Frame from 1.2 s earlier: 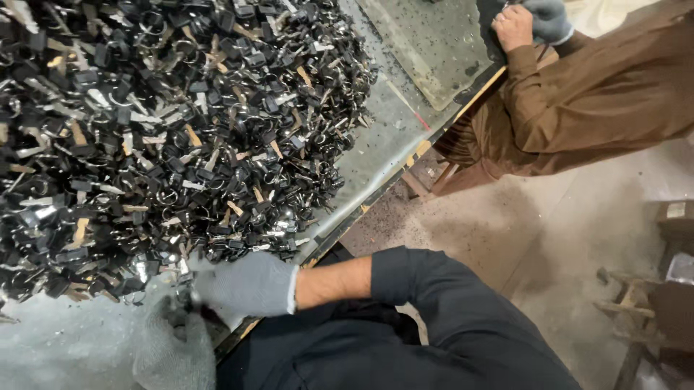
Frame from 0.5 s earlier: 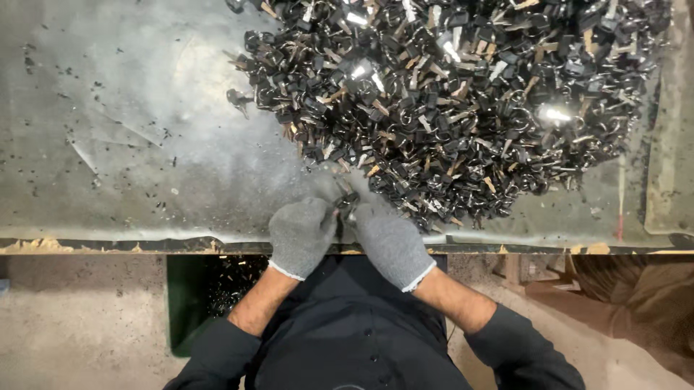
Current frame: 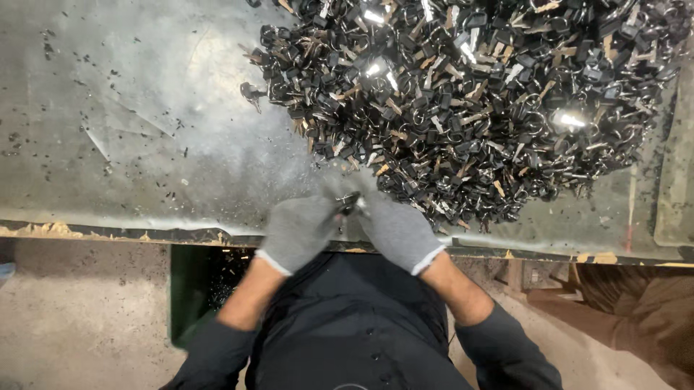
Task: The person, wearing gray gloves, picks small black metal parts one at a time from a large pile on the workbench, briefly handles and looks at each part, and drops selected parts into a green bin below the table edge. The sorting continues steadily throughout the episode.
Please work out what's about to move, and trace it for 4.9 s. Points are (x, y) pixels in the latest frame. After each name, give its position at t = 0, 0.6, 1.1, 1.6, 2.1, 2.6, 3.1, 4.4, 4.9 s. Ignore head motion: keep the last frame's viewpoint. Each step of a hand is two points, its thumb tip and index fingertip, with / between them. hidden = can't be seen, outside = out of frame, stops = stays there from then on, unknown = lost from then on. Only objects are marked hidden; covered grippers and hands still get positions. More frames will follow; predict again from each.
black-headed keys on a ring: (348, 202) (358, 188) (352, 192) (343, 189) (348, 187) (361, 189) (353, 187) stops
left hand: (336, 217)/(326, 213) (358, 203)/(344, 194) (345, 206)/(343, 191) (337, 208)/(337, 193) (337, 213)/(340, 186) (343, 210)/(352, 190) (341, 210)/(340, 187) (345, 199)/(340, 188) (336, 197)/(340, 183)
right hand: (361, 217)/(373, 207) (357, 227)/(364, 202) (363, 213)/(377, 199) (357, 214)/(364, 198) (364, 218)/(366, 184) (365, 213)/(375, 205) (356, 215)/(361, 200) (368, 215)/(377, 203) (353, 202)/(368, 197)

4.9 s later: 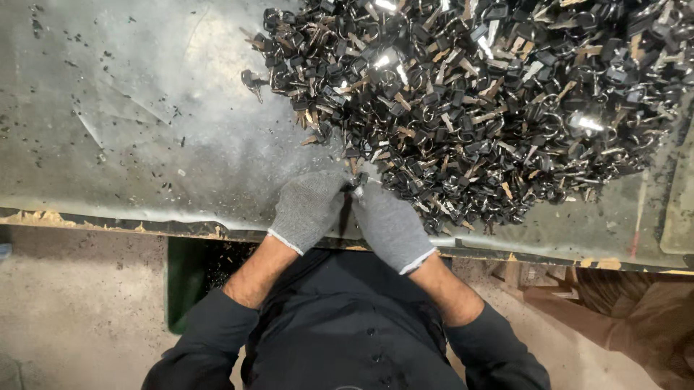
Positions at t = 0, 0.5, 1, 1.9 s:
left hand: (339, 195)/(344, 180) (344, 198)/(350, 181) (345, 198)/(352, 173) (336, 206)/(341, 196)
right hand: (357, 200)/(372, 195) (366, 201)/(376, 195) (369, 204)/(379, 172) (361, 214)/(368, 181)

